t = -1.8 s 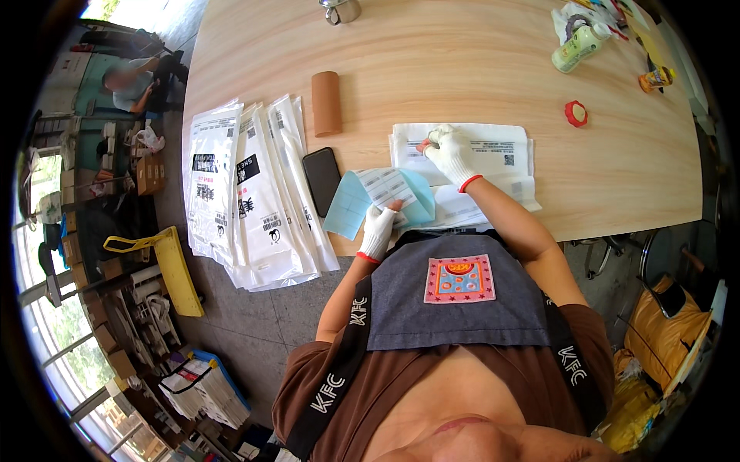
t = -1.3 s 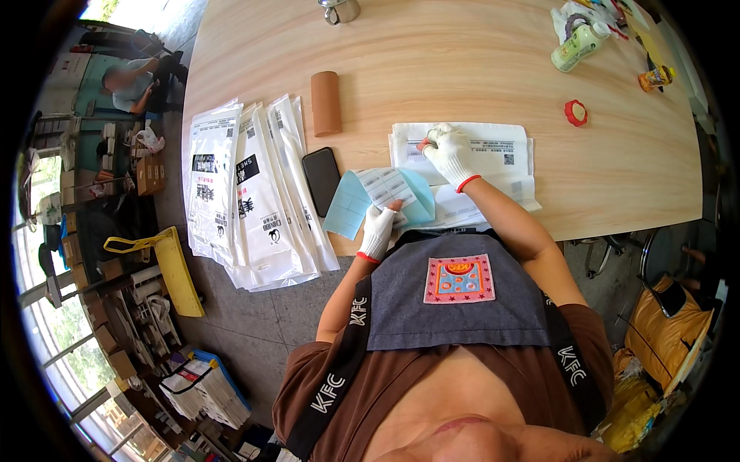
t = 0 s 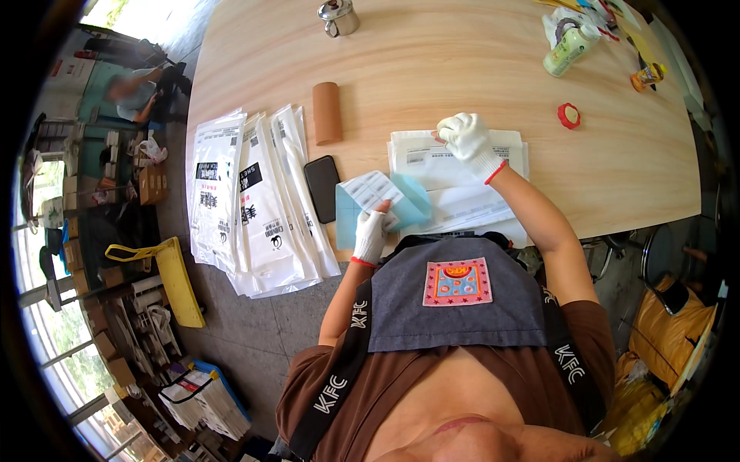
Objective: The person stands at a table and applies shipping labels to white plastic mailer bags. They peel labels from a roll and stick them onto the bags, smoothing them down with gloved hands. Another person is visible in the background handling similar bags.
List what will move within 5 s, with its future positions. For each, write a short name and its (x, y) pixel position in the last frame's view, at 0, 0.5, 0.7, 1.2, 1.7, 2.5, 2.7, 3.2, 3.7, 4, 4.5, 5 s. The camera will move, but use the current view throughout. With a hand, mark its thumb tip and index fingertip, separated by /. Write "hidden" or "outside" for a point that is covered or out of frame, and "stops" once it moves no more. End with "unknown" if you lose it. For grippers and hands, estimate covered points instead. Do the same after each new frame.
label strip with blue backing: (380, 199) (318, 178) (374, 175) (369, 172) (373, 195) (373, 194) (373, 194) (373, 195) (366, 195) (315, 190) (351, 170) (372, 186)
white plastic mailer bag: (458, 169) (460, 204) (461, 211) (463, 211) (463, 211) (463, 211) (463, 211) (463, 211) hidden hidden hidden hidden
white plastic mailer bag: hidden (458, 161) (458, 161) (458, 161) (458, 161) (458, 161) (458, 161) (458, 161) (458, 167) (459, 191) (462, 193) (463, 211)
small white label: hidden hidden hidden (395, 186) (416, 159) (415, 158) (415, 158) (415, 158) (416, 160) hidden hidden hidden
left hand: (383, 200)/(386, 197) (333, 185)/(333, 174) (390, 189)/(397, 185) (390, 190)/(400, 192) (387, 210)/(395, 212) (388, 209)/(396, 211) (388, 210)/(395, 210) (389, 210)/(395, 211) (377, 207)/(383, 207) (308, 196)/(308, 186) (363, 180)/(365, 175) (391, 201)/(394, 190)
right hand: (442, 141)/(444, 139) (447, 221)/(455, 217) (441, 227)/(451, 221) (405, 201)/(404, 192) (427, 159)/(429, 160) (421, 155)/(427, 154) (421, 156)/(428, 148) (423, 144)/(429, 133) (437, 142)/(441, 142) (442, 160)/(448, 158) (444, 197)/(450, 194) (413, 196)/(409, 184)

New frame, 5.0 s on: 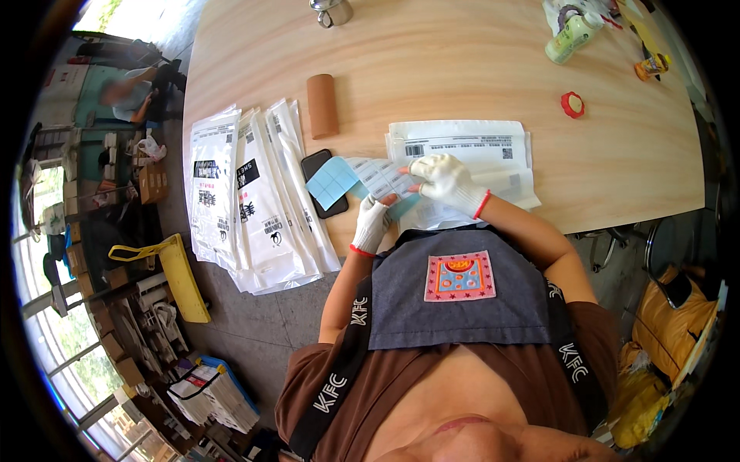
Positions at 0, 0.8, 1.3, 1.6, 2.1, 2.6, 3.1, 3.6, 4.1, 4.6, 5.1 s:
white plastic mailer bag: (459, 154) (459, 154) (459, 154) (459, 154) (459, 157) (459, 163) (465, 199) stops
small white label: hidden hidden hidden hidden hidden hidden hidden hidden hidden (396, 187) (416, 148)
left hand: (390, 194)/(393, 183) (389, 189)/(392, 186) (390, 189)/(392, 186) (390, 189)/(393, 186) (389, 188)/(391, 183) (379, 190)/(381, 183) (376, 187)/(382, 175) (389, 191)/(399, 186) stops
right hand: (412, 189)/(408, 176) (422, 144)/(421, 145) (419, 143)/(424, 142) (418, 148)/(423, 139) (431, 126)/(434, 121) (439, 135)/(439, 133) (447, 227)/(451, 224) (405, 200)/(404, 192) (408, 192)/(407, 185) (409, 193)/(411, 188) (426, 147)/(427, 147)

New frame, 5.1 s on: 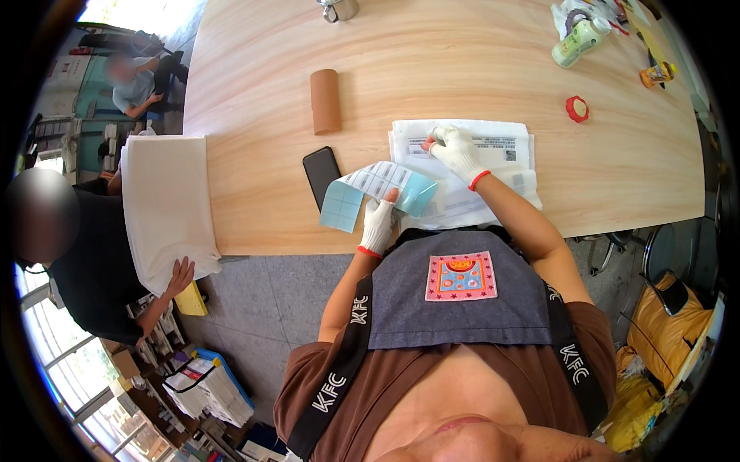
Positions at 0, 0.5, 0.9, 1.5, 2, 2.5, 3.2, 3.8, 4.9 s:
label strip with blue backing: (377, 186) (377, 185) (377, 185) (377, 184) (347, 186) (379, 170) (370, 174) stops
white plastic mailer bag: (461, 154) (461, 154) (461, 154) (462, 157) (461, 185) (468, 200) stops
small white label: hidden hidden hidden hidden hidden hidden (408, 186) (414, 147) (414, 147)
left hand: (393, 190)/(396, 181) (394, 190)/(395, 182) (393, 190)/(395, 182) (393, 190)/(396, 180) (343, 190)/(345, 182) (405, 196)/(409, 184) (395, 190)/(397, 180) stops
right hand: (429, 146)/(430, 146) (425, 144)/(431, 143) (422, 144)/(429, 136) (438, 126)/(443, 124) (448, 157)/(454, 156) (436, 194)/(436, 187) (420, 193)/(419, 186) (420, 143)/(426, 144) (428, 131)/(434, 119)

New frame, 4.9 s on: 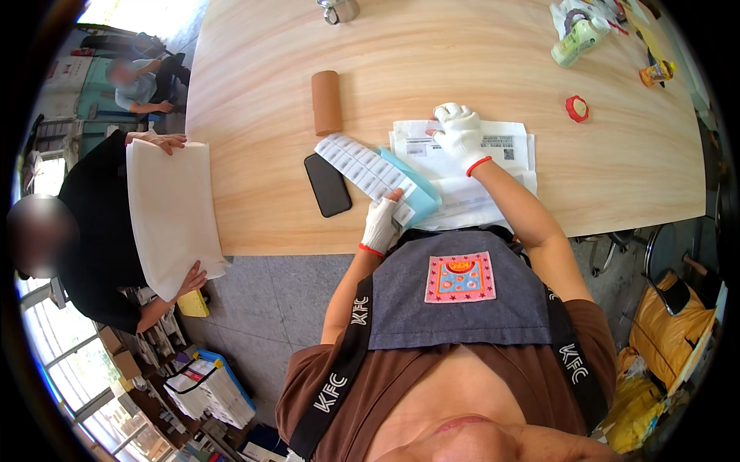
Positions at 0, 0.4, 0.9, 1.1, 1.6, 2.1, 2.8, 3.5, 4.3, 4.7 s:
label strip with blue backing: (375, 176) (375, 174) (388, 162) (387, 163) (387, 164) (378, 174) (304, 175) (376, 151) (376, 162) (377, 163)
white plastic mailer bag: (461, 155) (461, 155) (461, 155) (461, 155) (461, 155) (463, 156) (471, 186) (471, 200) stops
small white label: hidden hidden hidden hidden hidden hidden hidden (399, 180) (419, 145) (418, 146)
left hand: (399, 190)/(403, 184) (402, 191)/(405, 183) (413, 179)/(417, 169) (411, 179)/(415, 169) (412, 181)/(415, 171) (402, 188)/(406, 180) (338, 181)/(335, 172) (394, 180)/(403, 179) (386, 187)/(389, 184) (386, 189)/(390, 186)
right hand: (430, 131)/(436, 119) (434, 68)/(433, 46) outside outside (460, 127)/(454, 110) (446, 125)/(451, 122) (458, 191)/(462, 188) (408, 193)/(405, 181) (427, 144)/(429, 146) (427, 142)/(429, 143)

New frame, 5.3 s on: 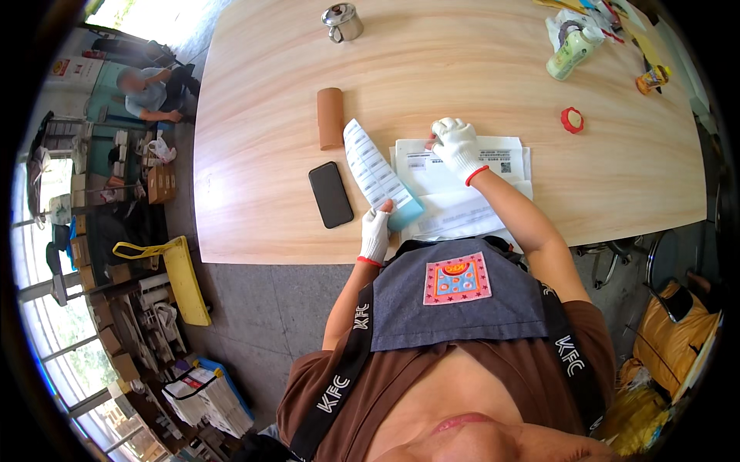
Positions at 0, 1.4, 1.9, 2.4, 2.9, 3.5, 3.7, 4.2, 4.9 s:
label strip with blue backing: (377, 178) (380, 183) (379, 187) (379, 186) (380, 187) (373, 189) (337, 201) (382, 178) (380, 177)
white plastic mailer bag: (460, 171) (466, 212) (466, 212) (466, 212) (466, 212) hidden hidden hidden hidden
white plastic mailer bag: hidden (460, 167) (460, 167) (460, 167) (460, 167) (459, 173) (461, 198) (468, 209) (468, 209)
left hand: (387, 199)/(393, 199) (398, 204)/(406, 194) (396, 203)/(400, 201) (396, 202)/(400, 200) (395, 201)/(401, 200) (382, 202)/(384, 203) (332, 200)/(332, 192) (391, 197)/(401, 197) (387, 197)/(396, 191)
right hand: (429, 144)/(435, 136) (419, 204)/(414, 194) (423, 173)/(423, 172) (422, 159)/(424, 159) (422, 151)/(429, 139) (439, 154)/(442, 151) (448, 180)/(452, 177) (425, 214)/(428, 202) (424, 170)/(422, 169)

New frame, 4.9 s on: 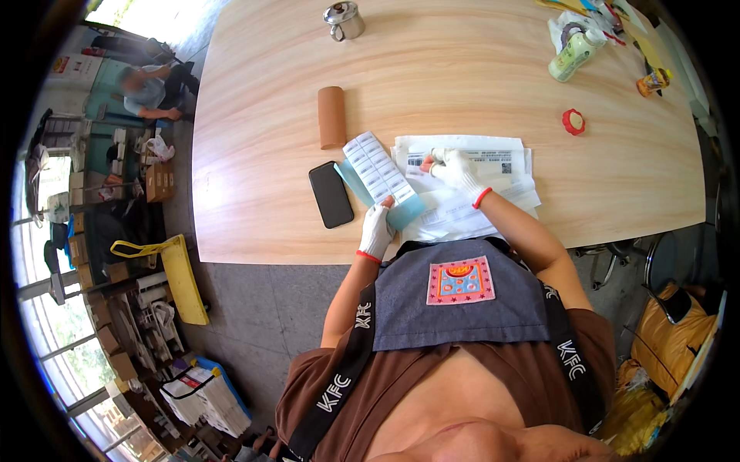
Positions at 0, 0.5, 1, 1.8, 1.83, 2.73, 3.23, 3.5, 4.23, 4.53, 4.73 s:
label strip with blue backing: (380, 177) (380, 177) (380, 176) (347, 187) (349, 185) (381, 183) (383, 185) (384, 186) (384, 184) (373, 190) (346, 192)
white plastic mailer bag: (460, 165) (460, 165) (460, 165) (462, 191) (462, 197) (466, 212) (466, 212) (466, 212) (466, 212) hidden hidden
white plastic mailer bag: hidden hidden hidden (460, 163) (460, 163) (460, 163) (460, 163) (460, 163) (461, 169) (462, 170) (463, 187)
small white label: hidden hidden hidden hidden hidden (408, 199) (419, 161) (416, 160) (417, 161) (418, 161) hidden
left hand: (388, 197)/(396, 191) (388, 198)/(396, 194) (388, 198)/(396, 194) (344, 198)/(349, 193) (347, 197)/(353, 192) (395, 199)/(401, 195) (396, 199)/(399, 196) (397, 200)/(399, 196) (398, 200)/(401, 196) (378, 202)/(382, 194) (344, 201)/(349, 190)
right hand: (425, 170)/(423, 169) (425, 156)/(428, 158) (420, 158)/(428, 146) (446, 171)/(452, 168) (447, 178)/(453, 175) (419, 202)/(418, 196) (426, 158)/(429, 159) (422, 157)/(427, 158) (428, 142)/(436, 139) (433, 146)/(438, 144) (441, 156)/(446, 154)

